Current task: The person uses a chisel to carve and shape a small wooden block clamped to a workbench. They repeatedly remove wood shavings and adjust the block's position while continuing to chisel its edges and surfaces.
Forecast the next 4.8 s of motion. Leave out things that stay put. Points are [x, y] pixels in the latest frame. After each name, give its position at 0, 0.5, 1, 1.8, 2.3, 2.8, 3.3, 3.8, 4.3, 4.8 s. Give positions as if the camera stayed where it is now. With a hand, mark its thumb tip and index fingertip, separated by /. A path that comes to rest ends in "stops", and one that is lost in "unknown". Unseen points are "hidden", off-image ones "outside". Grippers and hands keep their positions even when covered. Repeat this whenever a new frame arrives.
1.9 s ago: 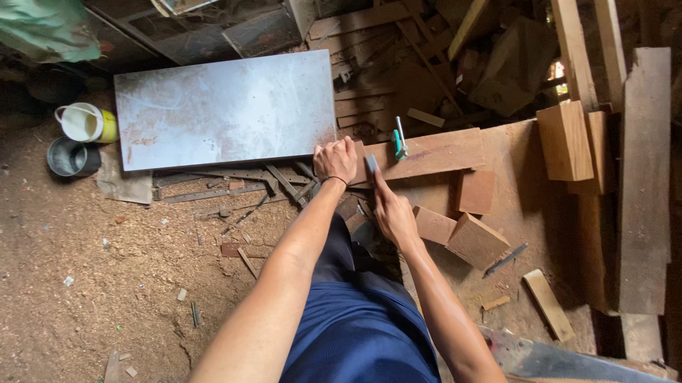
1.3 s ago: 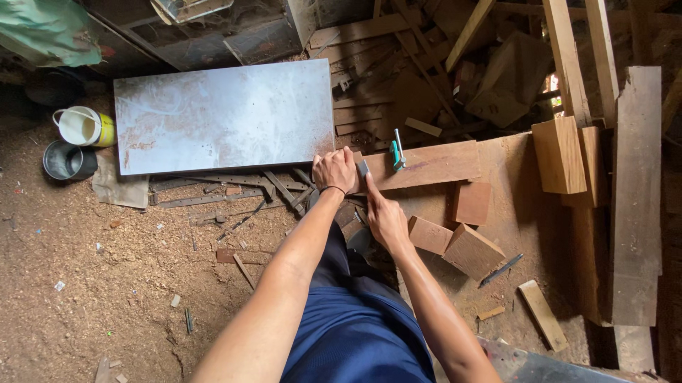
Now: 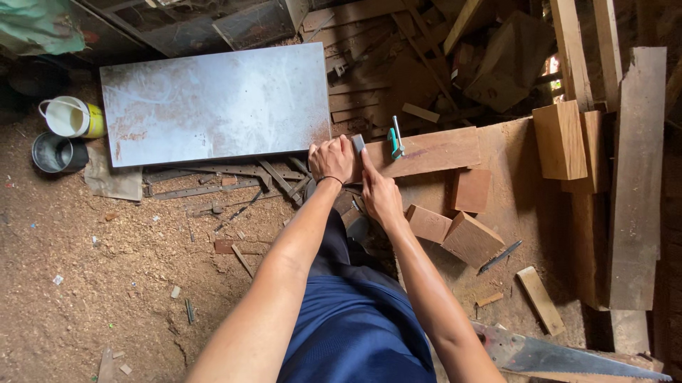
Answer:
chisel with yellow handle: [361, 151] [364, 164] [368, 177] [364, 168] [367, 175] [393, 187] [393, 181] [381, 170] [366, 185] [360, 164]
left hand: [343, 134]/[343, 148] [342, 135]/[342, 151] [342, 133]/[342, 150] [344, 137]/[343, 149] [343, 133]/[341, 151] [366, 146]/[348, 136] [356, 139]/[348, 137] [337, 141]/[346, 138] [339, 116]/[347, 127] [337, 120]/[348, 134]
right hand: [365, 174]/[366, 148] [369, 188]/[368, 160] [372, 202]/[374, 171] [368, 190]/[368, 163] [372, 198]/[373, 168] [395, 211]/[399, 182] [389, 202]/[399, 176] [372, 188]/[385, 159] [375, 214]/[372, 186] [363, 193]/[361, 163]

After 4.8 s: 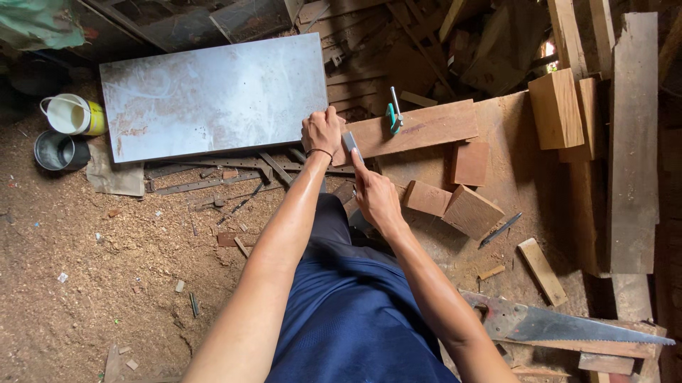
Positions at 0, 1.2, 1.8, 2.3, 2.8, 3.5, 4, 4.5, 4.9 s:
chisel with yellow handle: [353, 148] [353, 137] [358, 146] [356, 134] [373, 129] [384, 161] [368, 161] [363, 155] [368, 160]
left hand: [328, 107]/[340, 122] [335, 106]/[349, 120] [334, 107]/[346, 125] [341, 106]/[349, 120] [337, 103]/[348, 119] [324, 128]/[325, 133] [335, 112]/[327, 121] [337, 107]/[337, 128] [339, 110]/[339, 129]
right hand: [358, 176]/[354, 146] [357, 165]/[355, 135] [363, 174]/[358, 145] [361, 162]/[358, 134] [378, 155]/[376, 128] [380, 179]/[386, 144] [371, 188]/[371, 158] [366, 182]/[366, 152] [372, 187]/[370, 157]

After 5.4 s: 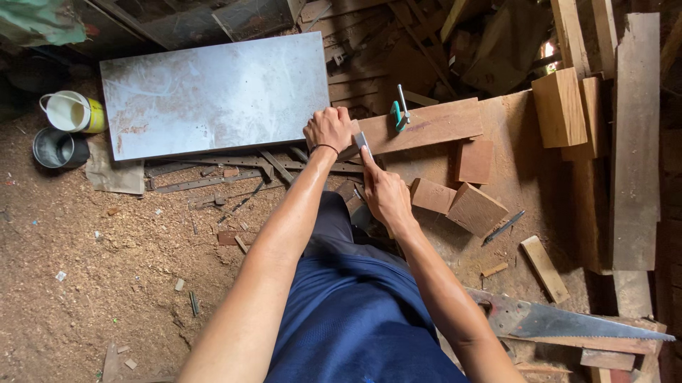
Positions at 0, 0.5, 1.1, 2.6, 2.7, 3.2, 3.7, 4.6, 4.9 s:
chisel with yellow handle: [362, 146] [362, 148] [387, 146] [367, 159] [369, 158] [365, 140] [365, 149] [370, 143] [362, 151]
small reddish wooden block: [350, 136] [350, 135] [342, 141] [351, 164] stops
left hand: [339, 105]/[340, 128] [340, 104]/[337, 125] [346, 117]/[347, 118] [346, 123]/[346, 130] [346, 122]/[345, 127] [344, 123]/[343, 129] stops
right hand: [367, 171]/[364, 143] [367, 174]/[365, 146] [389, 161]/[390, 136] [370, 177]/[371, 151] [370, 176]/[373, 150] [364, 160]/[368, 137] [366, 171]/[369, 145] [372, 162]/[373, 140] [363, 173]/[365, 148]

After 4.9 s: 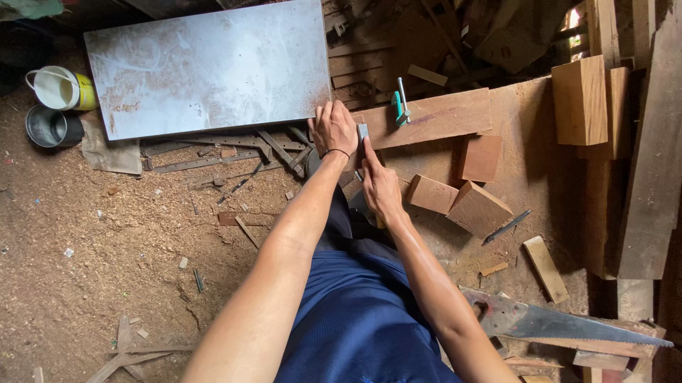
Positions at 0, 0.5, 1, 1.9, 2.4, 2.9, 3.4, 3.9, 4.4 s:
chisel with yellow handle: [364, 139] [366, 147] [371, 161] [366, 140] [360, 140] [365, 149] [365, 150] [365, 149] [367, 157]
right hand: [364, 164]/[368, 136] [366, 165]/[373, 135] [369, 172]/[372, 149] [369, 164]/[370, 136] [365, 171]/[365, 141] [371, 175]/[369, 145] [371, 178]/[369, 147] [371, 179]/[371, 150] [374, 184]/[374, 155]

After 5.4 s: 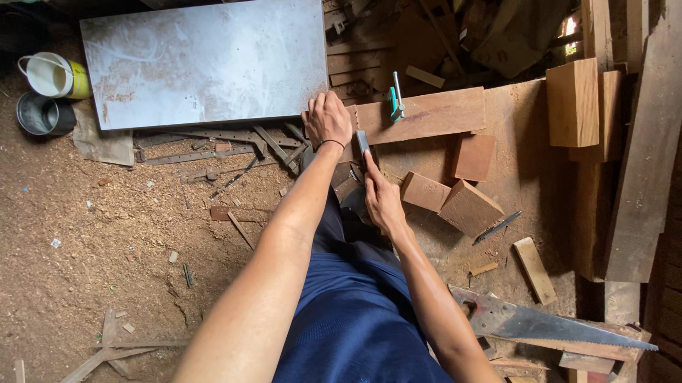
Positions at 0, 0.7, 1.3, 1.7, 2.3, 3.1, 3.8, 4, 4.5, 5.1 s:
chisel with yellow handle: [364, 148] [367, 148] [363, 133] [362, 129] [363, 138] [367, 128] stops
right hand: [368, 178]/[370, 149] [373, 182]/[374, 152] [369, 164]/[368, 135] [369, 159]/[367, 130] [372, 170]/[368, 138] [373, 156]/[369, 128] [376, 162]/[373, 133] [370, 157]/[367, 129] [368, 151]/[364, 122] [372, 157]/[370, 128]

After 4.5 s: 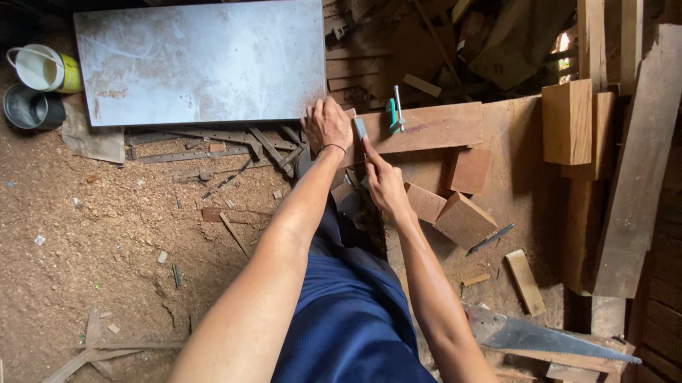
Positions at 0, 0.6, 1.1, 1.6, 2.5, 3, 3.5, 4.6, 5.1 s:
chisel with yellow handle: [362, 134] [366, 137] [362, 140] [368, 152] [410, 162] [414, 143] [407, 125] [408, 127] [398, 127]
small reddish wooden block: [351, 141] [352, 142] [351, 143] [345, 133] [347, 119] [340, 132] [344, 137] [356, 126] [364, 126]
left hand: [334, 105]/[335, 109] [335, 104]/[335, 108] [342, 102]/[342, 107] [349, 159]/[341, 106] [363, 140]/[337, 108] [334, 158]/[344, 128] [349, 102]/[338, 112] [358, 108]/[346, 99] [364, 101]/[355, 95]
right hand: [369, 161]/[367, 132] [372, 167]/[372, 138] [364, 165]/[370, 136] [367, 163]/[373, 140] [397, 182]/[395, 155] [397, 129]/[391, 132] [382, 115]/[391, 136] [393, 107]/[387, 128] [383, 112]/[379, 131]

